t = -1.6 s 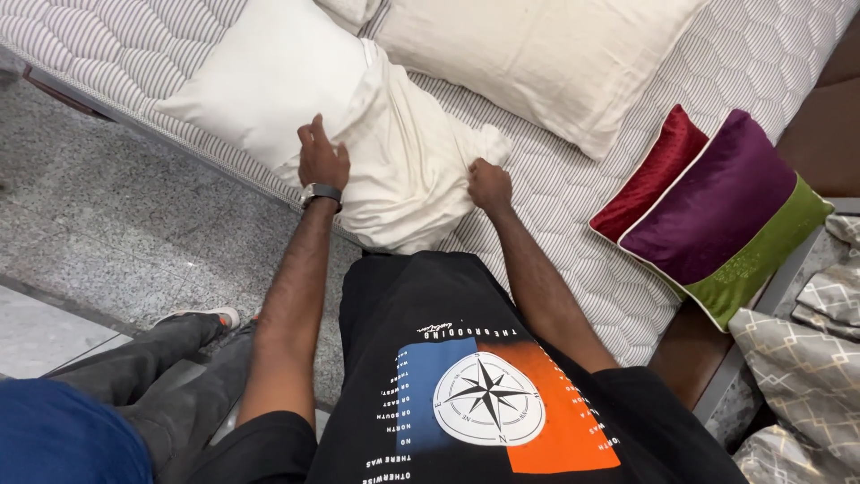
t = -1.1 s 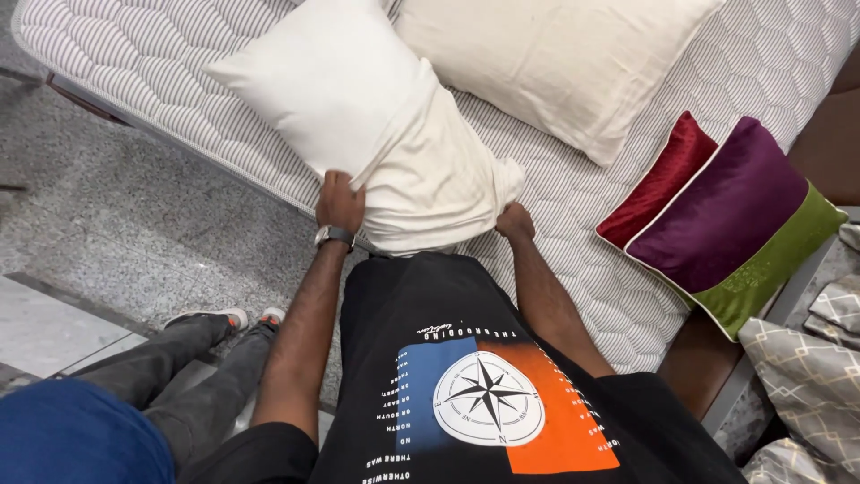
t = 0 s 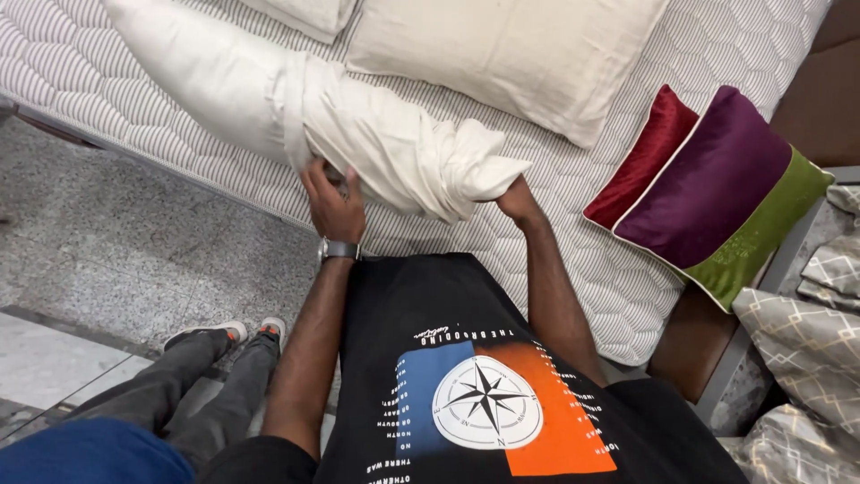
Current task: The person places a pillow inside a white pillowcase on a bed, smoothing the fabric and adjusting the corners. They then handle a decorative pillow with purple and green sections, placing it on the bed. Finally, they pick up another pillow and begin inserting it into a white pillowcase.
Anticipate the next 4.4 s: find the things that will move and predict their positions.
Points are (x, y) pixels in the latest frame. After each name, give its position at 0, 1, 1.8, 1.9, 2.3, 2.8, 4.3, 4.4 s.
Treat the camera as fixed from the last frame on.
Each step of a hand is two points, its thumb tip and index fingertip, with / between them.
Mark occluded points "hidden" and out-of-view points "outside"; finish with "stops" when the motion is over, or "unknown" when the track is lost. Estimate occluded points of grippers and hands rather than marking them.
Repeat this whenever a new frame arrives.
white pillow: (285, 108) (274, 108) (289, 113) (289, 114) (304, 122) (304, 113) (314, 188) (315, 183)
white pillowcase: (400, 151) (420, 147) (386, 142) (387, 142) (422, 157) (402, 145) (414, 204) (411, 205)
left hand: (352, 171)/(321, 160) (387, 133)/(381, 132) (426, 164)/(427, 156) (427, 159)/(430, 142) (462, 173)/(453, 140) (444, 173)/(450, 164) (343, 170)/(304, 150) (349, 162)/(298, 139)
right hand: (476, 180)/(482, 158) (586, 170)/(572, 180) (458, 150)/(463, 148) (473, 144)/(476, 146) (525, 172)/(525, 177) (465, 173)/(474, 151) (428, 164)/(443, 153) (425, 166)/(438, 164)

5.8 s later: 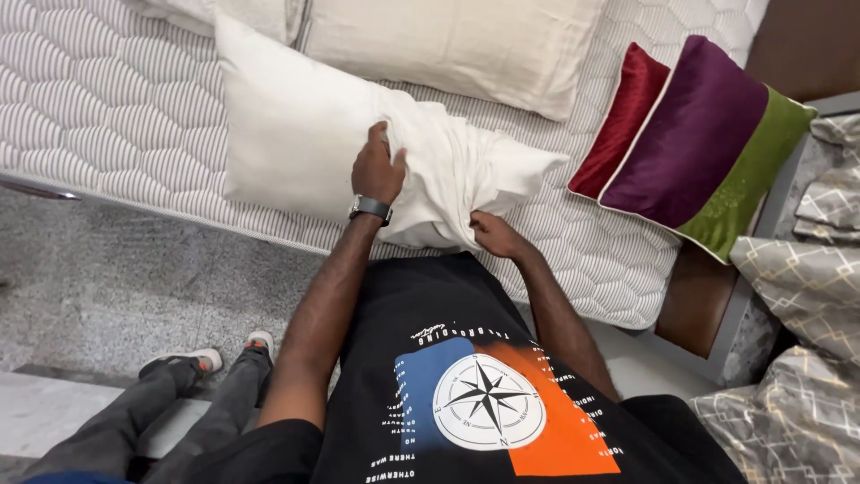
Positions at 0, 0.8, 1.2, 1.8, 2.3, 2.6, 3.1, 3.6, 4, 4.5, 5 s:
white pillow: (347, 148) (342, 156) (286, 142) (288, 155) (296, 161) (295, 168) (310, 169) (314, 142) (336, 113) stops
white pillowcase: (446, 172) (445, 181) (394, 153) (459, 159) (437, 167) (432, 172) (470, 171) (457, 150) (420, 132) (428, 142) (439, 145)
left hand: (403, 152)/(382, 124) (397, 197)/(386, 166) (340, 177)/(302, 140) (362, 135)/(335, 115) (376, 149)/(373, 147) (402, 163)/(400, 158) (445, 163)/(446, 135) (371, 170)/(354, 135) (376, 210)/(346, 177) (374, 217)/(345, 187) (383, 213)/(372, 201)
right hand: (474, 232)/(466, 228) (490, 153)/(496, 152) (446, 117)/(452, 118) (614, 166)/(603, 166) (502, 173)/(518, 157) (453, 169)/(463, 141) (545, 158)/(545, 160) (494, 184)/(506, 166) (449, 150)/(465, 133) (449, 201)/(479, 167) (446, 211)/(464, 182)

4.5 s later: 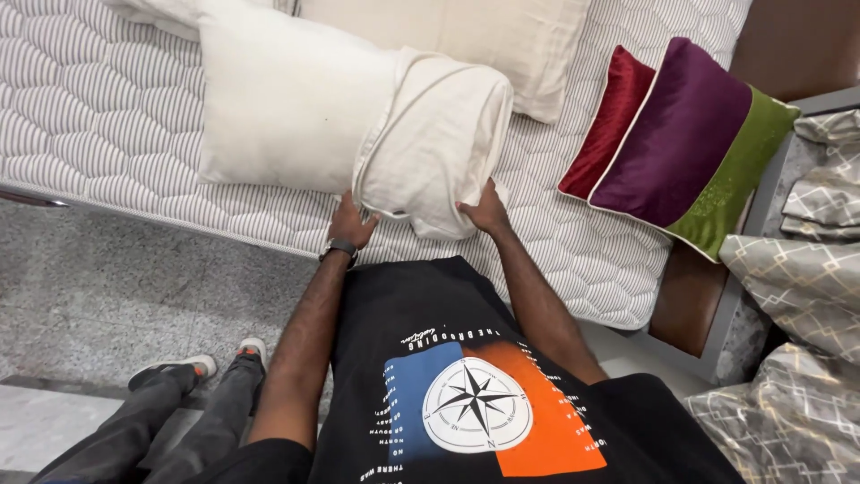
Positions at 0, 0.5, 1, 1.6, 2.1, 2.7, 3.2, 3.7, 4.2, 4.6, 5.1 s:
white pillow: (343, 114) (347, 115) (345, 125) (350, 128) (354, 123) (344, 121) (348, 129) (317, 126) (239, 149) (240, 151) (256, 151)
white pillowcase: (433, 141) (444, 143) (440, 154) (456, 157) (458, 153) (459, 148) (459, 159) (477, 174) (503, 233) (494, 222) (527, 234)
left hand: (379, 216)/(350, 186) (389, 212)/(377, 200) (387, 216)/(363, 193) (381, 213)/(377, 207) (382, 214)/(374, 203) (372, 190)/(372, 204) (350, 194)/(358, 205) (297, 189)/(310, 198) (200, 225)/(209, 228) (296, 235)/(274, 228) (288, 236)/(258, 235)
right hand: (454, 200)/(484, 166) (451, 209)/(469, 180) (449, 221)/(471, 186) (504, 209)/(524, 192) (459, 234)/(474, 226) (463, 250)/(470, 244) (481, 260)/(486, 256) (542, 253)/(544, 251) (599, 283)/(612, 284) (453, 222)/(471, 205) (357, 162)/(377, 157)

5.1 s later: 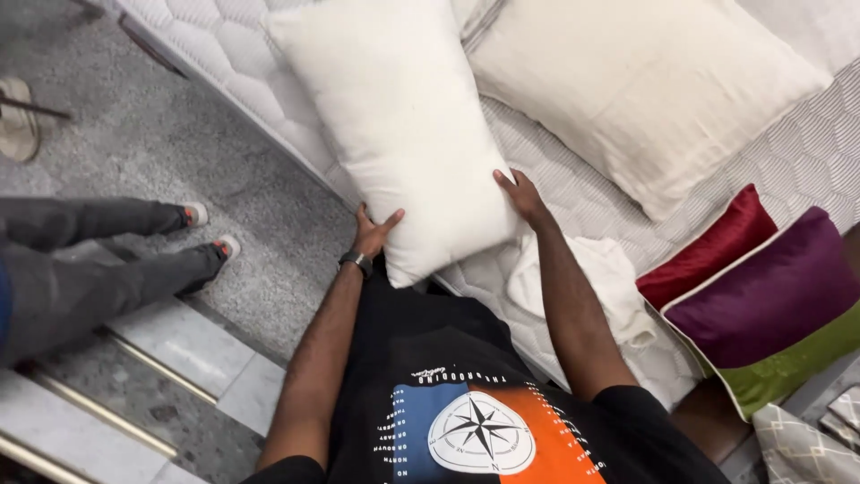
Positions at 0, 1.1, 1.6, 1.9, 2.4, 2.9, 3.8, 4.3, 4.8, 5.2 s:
white pillow: (400, 128) (260, 5) (314, 44) stops
white pillowcase: (585, 285) (585, 285) (585, 285) (585, 285) (632, 295) (537, 270) (526, 206) (503, 206) (493, 182) (697, 94)
left hand: (404, 212)/(366, 201) (364, 161)/(315, 104) (326, 251)/(299, 236) (345, 300)/(328, 285) (454, 268)/(448, 250) (515, 237)/(518, 217) (433, 223)/(446, 202) (385, 190)/(399, 168) (392, 141)/(372, 117) (372, 69)/(324, 79)
right hand: (496, 170)/(505, 172) (372, 148)/(374, 103) (550, 317)/(567, 300) (529, 306)/(545, 293) (527, 269)/(539, 248) (522, 279)/(518, 255) (524, 206)/(535, 184) (561, 273)/(562, 260) (555, 246)/(579, 213) (829, 152)/outside

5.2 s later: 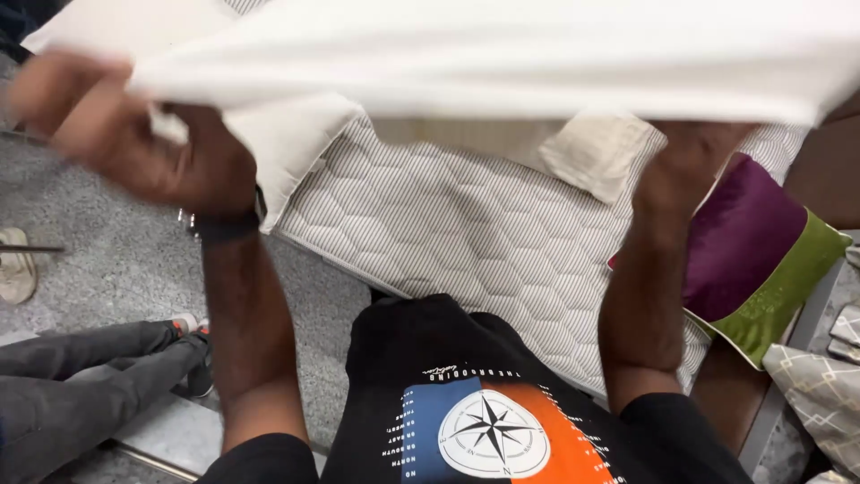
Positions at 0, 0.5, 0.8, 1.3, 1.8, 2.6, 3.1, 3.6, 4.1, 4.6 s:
white pillowcase: (490, 60) (425, 149) (411, 173) (395, 167) (389, 178) (384, 192) (402, 195) (386, 181) (382, 196) (411, 214)
left hand: (191, 77)/(149, 90) (305, 265)/(305, 275) (309, 271)/(310, 281) (273, 276)/(274, 279) (266, 240)/(293, 209) (262, 224)/(271, 206) (303, 229)/(299, 210) (293, 219)/(293, 201) (298, 216)/(294, 202) (304, 223)/(294, 202)
right hand: (667, 101)/(684, 84) (510, 274)/(510, 263) (495, 309)/(495, 281) (497, 266)/(515, 264) (493, 266)/(517, 254) (486, 273)/(505, 246) (511, 273)/(537, 231) (486, 274)/(504, 258) (503, 303)/(499, 277) (497, 298)/(519, 279)

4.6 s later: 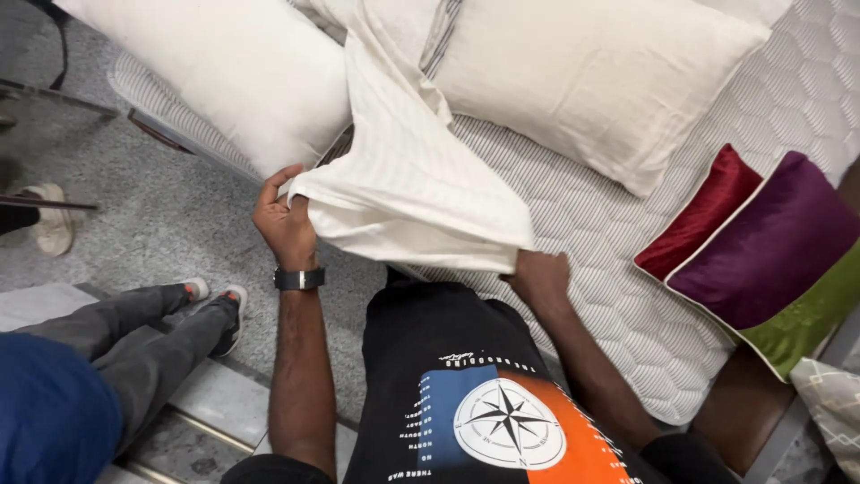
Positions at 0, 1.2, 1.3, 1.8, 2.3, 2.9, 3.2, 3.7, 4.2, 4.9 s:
white pillowcase: (410, 181) (393, 143) (402, 139) (388, 151) (385, 182) (369, 205) (350, 203) (318, 197) (336, 192) (394, 186)
left hand: (304, 186)/(295, 164) (402, 220)/(373, 184) (457, 256)/(447, 219) (401, 226)/(382, 223) (396, 293)/(373, 274) (372, 288)/(357, 262) (291, 216)/(284, 196) (162, 160)/(171, 148) (169, 119)/(174, 120) (228, 160)/(245, 166)
right hand: (495, 277)/(519, 259) (478, 232)/(478, 217) (457, 240)/(454, 225) (414, 240)/(414, 213) (395, 223)/(406, 174) (373, 254)/(373, 225) (402, 232)/(408, 221) (448, 247)/(455, 226) (525, 194)/(522, 178) (524, 234)/(522, 231)

